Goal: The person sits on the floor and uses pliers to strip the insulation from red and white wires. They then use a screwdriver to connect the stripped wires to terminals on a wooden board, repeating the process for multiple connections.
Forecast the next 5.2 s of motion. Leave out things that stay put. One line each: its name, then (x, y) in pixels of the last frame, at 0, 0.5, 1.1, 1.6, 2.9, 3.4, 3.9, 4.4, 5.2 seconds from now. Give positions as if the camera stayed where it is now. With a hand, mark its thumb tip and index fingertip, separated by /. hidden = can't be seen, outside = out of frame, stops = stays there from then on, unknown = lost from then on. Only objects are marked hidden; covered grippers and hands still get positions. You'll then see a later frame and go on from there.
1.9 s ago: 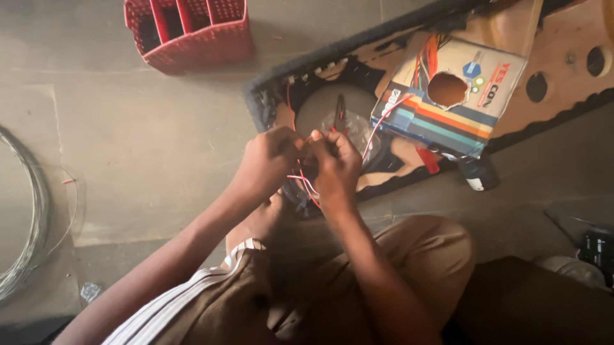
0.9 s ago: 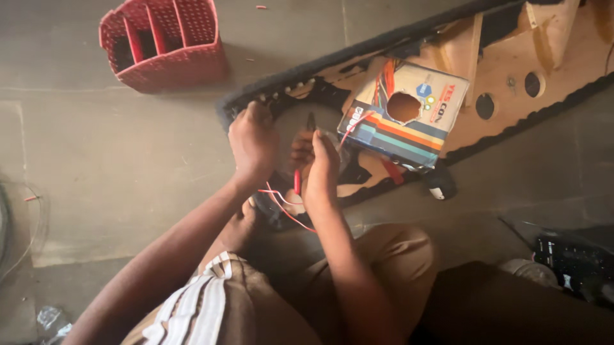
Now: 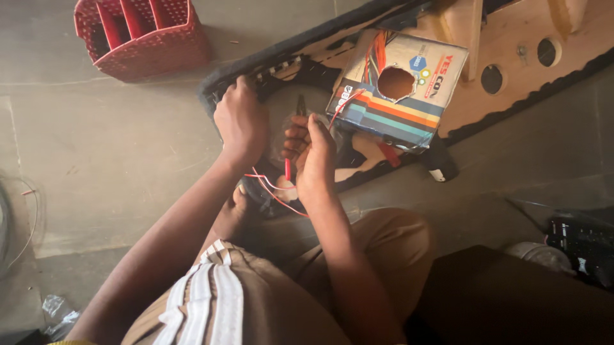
red-handled screwdriver: (389, 153) (389, 153) (388, 149) (387, 147) (286, 133) (285, 132) (287, 130) (290, 125) (286, 119)
long red and white wire: (331, 123) (326, 124) (312, 163) (323, 160) (278, 183) stops
left hand: (252, 102)/(249, 89) (248, 104)/(243, 71) (249, 97)/(232, 62) (271, 97)/(251, 64) (266, 90)/(246, 62) (261, 87)/(245, 64) (260, 82)/(244, 61) (257, 80)/(244, 61) (263, 83)/(245, 63)
right hand: (315, 117)/(297, 120) (307, 117)/(290, 122) (390, 130)/(389, 134) (376, 154)/(389, 151) (286, 152)/(297, 138) (285, 147)/(290, 138) (294, 146)/(290, 138) (297, 116)/(289, 132) (290, 120)/(287, 119)

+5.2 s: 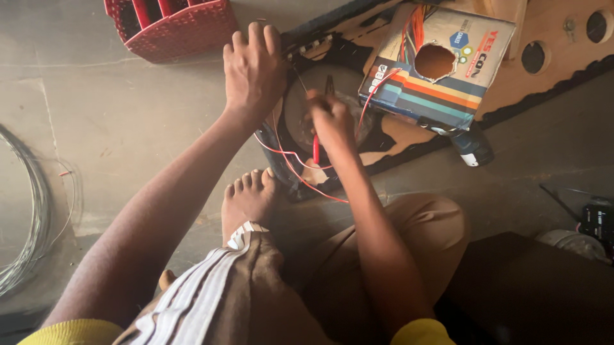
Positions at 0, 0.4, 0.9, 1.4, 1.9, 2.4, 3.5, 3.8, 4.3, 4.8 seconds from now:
red-handled screwdriver: (310, 100) (312, 104) (311, 102) (307, 101) (311, 103) (313, 104) (301, 101) (305, 99) (336, 100) (344, 103)
long red and white wire: (305, 166) (305, 166) (306, 165) (305, 167) (307, 165) (304, 164) (299, 167) (303, 168) (368, 145) (375, 156)
left hand: (286, 62)/(269, 40) (281, 60)/(268, 39) (274, 58)/(265, 41) (279, 62)/(264, 39) (277, 57)/(263, 35) (276, 61)/(258, 34) (261, 57)/(244, 32) (269, 59)/(249, 32) (279, 106)/(273, 81) (304, 114)/(307, 97)
right hand: (313, 101)/(309, 101) (313, 96)/(307, 113) (313, 96)/(307, 111) (305, 99)/(303, 111) (308, 95)/(310, 107) (304, 101)/(311, 104) (291, 100)/(297, 112) (294, 97)/(304, 106) (309, 115)/(317, 109) (301, 164)/(308, 159)

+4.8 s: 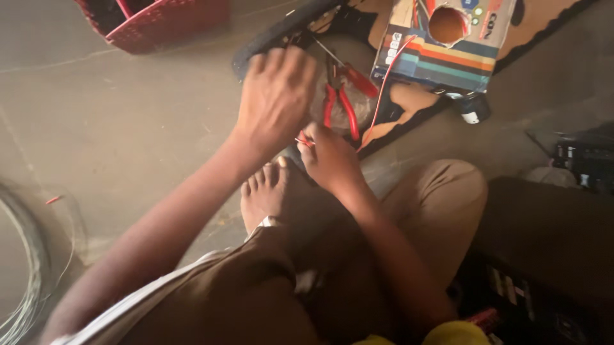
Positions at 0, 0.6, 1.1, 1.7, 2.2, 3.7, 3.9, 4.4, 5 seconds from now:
red-handled pliers: (337, 100) (337, 100) (346, 110) (364, 177) (340, 152) (335, 147) (339, 150) (336, 157) (333, 143)
long red and white wire: (374, 125) (386, 141) (395, 84) (355, 120) (348, 114) (353, 111) (355, 114) (347, 111) (352, 110)
short red and white wire: (305, 141) (309, 124) (300, 137) (287, 106) (278, 110) (279, 106) (280, 101) (281, 105) (281, 106)
left hand: (303, 90)/(305, 71) (369, 185)/(367, 181) (350, 181)/(361, 166) (314, 155)/(318, 156) (306, 156)/(313, 151) (321, 146)/(323, 137) (322, 141)/(319, 131) (325, 146)/(341, 139) (317, 132)/(316, 132)
right hand: (301, 143)/(307, 137) (454, 156)/(467, 141) (340, 111)/(353, 93) (358, 196)/(348, 176) (330, 165)/(320, 158) (333, 165)/(339, 143) (338, 170)/(344, 146) (333, 177)/(324, 153) (324, 164)/(319, 147)

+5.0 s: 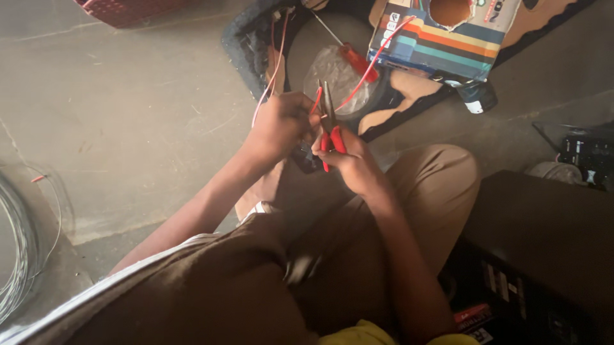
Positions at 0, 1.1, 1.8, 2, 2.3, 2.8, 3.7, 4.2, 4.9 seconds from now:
red-handled pliers: (331, 129) (402, 117) (446, 126) (412, 126) (425, 111) (387, 102) (307, 126) (303, 130) (293, 130)
long red and white wire: (352, 96) (375, 83) (385, 3) hidden hidden hidden (338, 88) (334, 92) (331, 94)
short red and white wire: (272, 86) (283, 127) (276, 89) stops
striped cardboard wire box: (447, 21) (447, 21) (447, 21) (447, 21) (436, 24) (417, 29) stops
left hand: (314, 118)/(314, 118) (332, 203)/(323, 200) (372, 35)/(388, 22) unknown
right hand: (321, 151)/(317, 133) (387, 115)/(383, 107) (423, 117)/(428, 104) (398, 114)/(405, 105) (400, 105)/(412, 98) (369, 99)/(373, 83) (316, 140)/(303, 102) (303, 138)/(304, 115) (283, 139)/(289, 121)

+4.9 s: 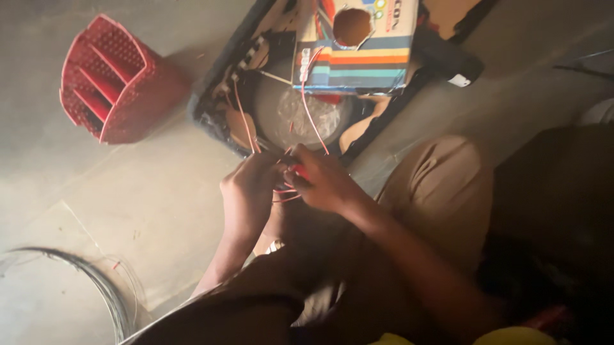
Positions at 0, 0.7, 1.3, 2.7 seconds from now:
red-handled pliers: (290, 167) (279, 179) (307, 136) (300, 140)
long red and white wire: (313, 123) (311, 134) (307, 110) (313, 128)
left hand: (277, 169)/(277, 158) (285, 181)/(275, 170) (284, 179)/(274, 175) (271, 175)/(272, 169)
right hand: (287, 177)/(290, 159) (280, 192)/(275, 177) (302, 151)/(309, 130) (294, 167)/(298, 172)

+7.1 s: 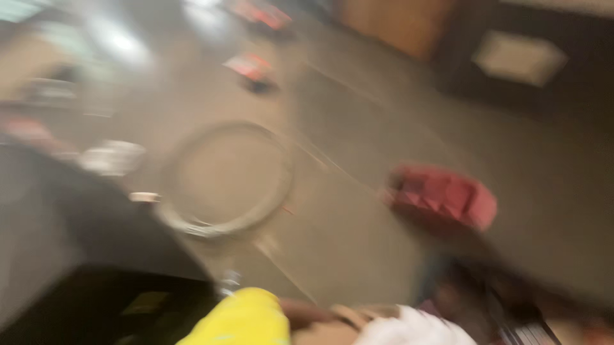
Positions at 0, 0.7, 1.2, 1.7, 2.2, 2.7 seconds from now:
left hand: (385, 332)/(395, 331) outside (472, 300)/(458, 293) (466, 289)/(463, 282) (470, 288)/(465, 280) (431, 319)/(436, 317)
right hand: (435, 333)/(464, 336) outside outside outside outside outside

